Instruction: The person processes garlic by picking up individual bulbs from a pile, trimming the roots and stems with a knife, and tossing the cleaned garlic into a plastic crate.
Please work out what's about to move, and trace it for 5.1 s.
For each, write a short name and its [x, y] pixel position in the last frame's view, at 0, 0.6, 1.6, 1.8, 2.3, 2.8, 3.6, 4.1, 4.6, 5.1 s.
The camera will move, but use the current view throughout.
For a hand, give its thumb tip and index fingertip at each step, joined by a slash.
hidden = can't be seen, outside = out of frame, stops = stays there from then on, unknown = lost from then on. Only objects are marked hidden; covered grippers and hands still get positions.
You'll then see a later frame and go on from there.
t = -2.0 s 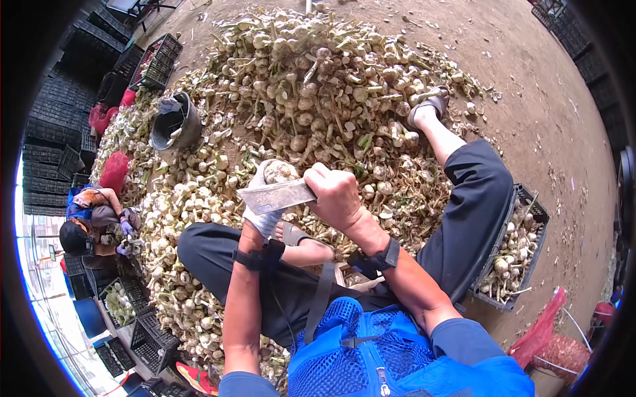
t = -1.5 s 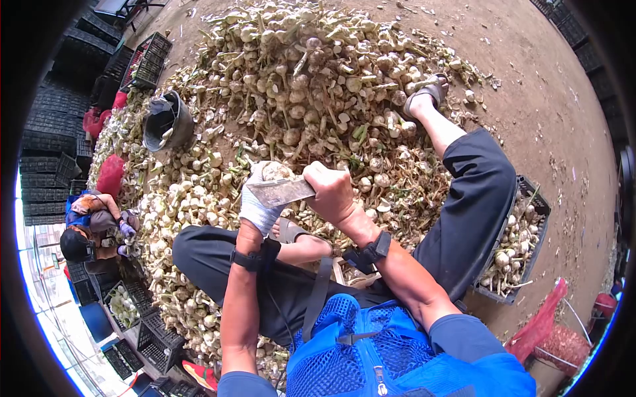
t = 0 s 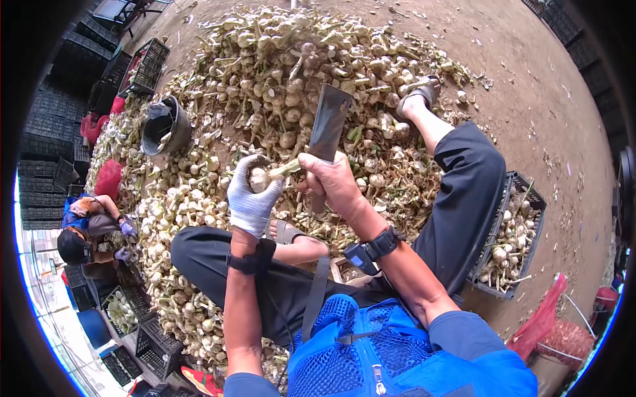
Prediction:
broad steel cleaver knife: [328, 127] [339, 179] [295, 184] [277, 164] [280, 170] [259, 207] [307, 150] [314, 128] [292, 189] [354, 189]
garlic bulb with stem: [261, 180] [132, 206] hidden hidden hidden hidden hidden hidden hidden hidden
garlic bulb with stem: hidden hidden [292, 201] [258, 183] [246, 178] [263, 184] [259, 172] [260, 183] [266, 188] hidden
left hand: [278, 177]/[262, 157] [124, 221]/[135, 177] [169, 209]/[179, 192] [233, 195]/[227, 184] [259, 185]/[244, 162] [263, 208]/[255, 189] [265, 176]/[274, 159] [278, 186]/[274, 176] [273, 187]/[282, 192] [134, 224]/[142, 200]
right hand: [303, 158]/[307, 168] [334, 190]/[340, 189] [294, 209]/[297, 208] [268, 197]/[279, 197] [286, 179]/[294, 172] [278, 198]/[283, 188] [292, 176]/[293, 184] [294, 166]/[296, 169] [300, 186]/[304, 181] [354, 195]/[359, 193]

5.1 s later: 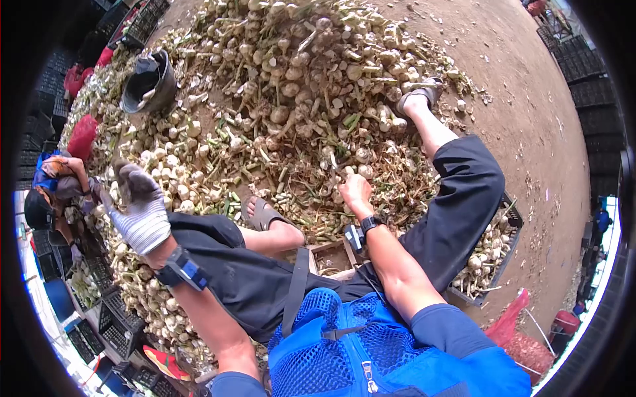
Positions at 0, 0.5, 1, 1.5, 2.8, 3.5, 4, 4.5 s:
broad steel cleaver knife: [343, 177] [320, 167] [318, 114] [277, 173] [333, 120] [297, 148] [367, 157] [333, 161]
garlic bulb with stem: hidden [317, 190] [274, 151] [268, 147] [255, 137] [259, 158] [79, 192] hidden
left hand: [103, 192]/[115, 163] [153, 153]/[173, 127] [287, 172]/[265, 140] [290, 171]/[268, 133] [279, 154]/[253, 108] [279, 160]/[277, 148] [83, 210]/[96, 166] [136, 153]/[157, 123]
right hand: [343, 183]/[347, 182] [322, 186]/[332, 187] [288, 154]/[295, 162] [300, 172]/[310, 160] [306, 146]/[302, 149] [301, 161]/[306, 156] [359, 160]/[365, 166] [349, 172]/[350, 172]

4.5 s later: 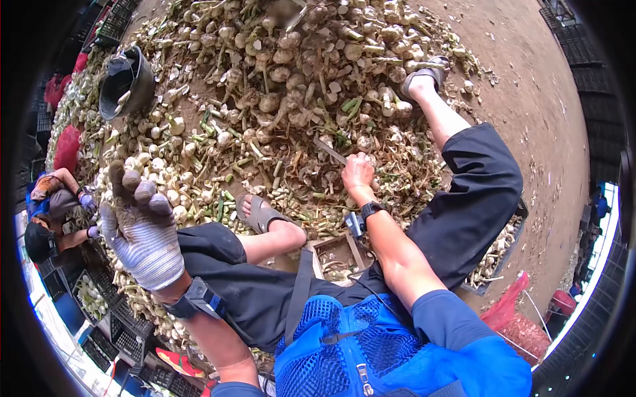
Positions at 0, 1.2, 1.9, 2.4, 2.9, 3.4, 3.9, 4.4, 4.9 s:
broad steel cleaver knife: [332, 152] [338, 115] [258, 207] [267, 190] [295, 155] [316, 143] [340, 118] [294, 169] [377, 143]
garlic bulb with stem: hidden [299, 152] [248, 180] [249, 163] [275, 180] [261, 172] [255, 184] [258, 175] [63, 223]
left hand: [102, 209]/[117, 164] [283, 191]/[250, 148] [276, 209]/[256, 170] [275, 185]/[266, 168] [294, 190]/[291, 180] [287, 195]/[275, 152] [273, 178]/[267, 158] [281, 180]/[271, 166] [69, 253]/[71, 196]
right hand: [350, 164]/[351, 163] [309, 155]/[306, 143] [283, 205]/[295, 191] [286, 191]/[303, 179] [311, 157]/[317, 155] [296, 180]/[288, 186] [312, 162]/[319, 167] [312, 174]/[321, 172] [373, 156]/[377, 158]

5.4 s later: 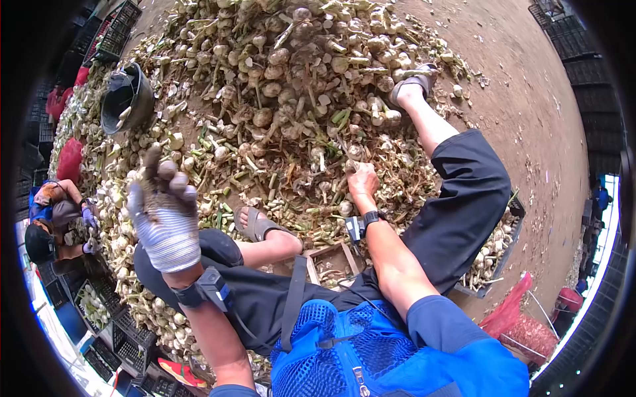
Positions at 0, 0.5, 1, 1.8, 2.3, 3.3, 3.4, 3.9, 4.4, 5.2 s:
broad steel cleaver knife: [356, 165] [284, 172] [278, 187] [285, 193] [326, 138] [302, 155] [329, 129] [314, 146] [338, 122] [299, 164]
garlic bulb with stem: [353, 166] [274, 158] [263, 174] [273, 172] [284, 183] [295, 193] [301, 188] [236, 168] [264, 183] [260, 175]
left hand: [134, 184]/[157, 149] [282, 180]/[274, 157] [296, 200]/[289, 177] [299, 197]/[289, 173] [316, 203]/[293, 163] [311, 208]/[309, 191] [325, 208]/[316, 186] [227, 202]/[254, 165] [283, 189]/[278, 177] [273, 168]/[268, 162]
right hand: [351, 168]/[356, 167] [284, 178]/[295, 165] [297, 189]/[311, 179] [296, 186]/[308, 176] [312, 168]/[310, 171] [317, 165]/[322, 163] [322, 157]/[325, 160] [298, 185]/[301, 187] [323, 163]/[340, 165] [311, 178]/[317, 177]

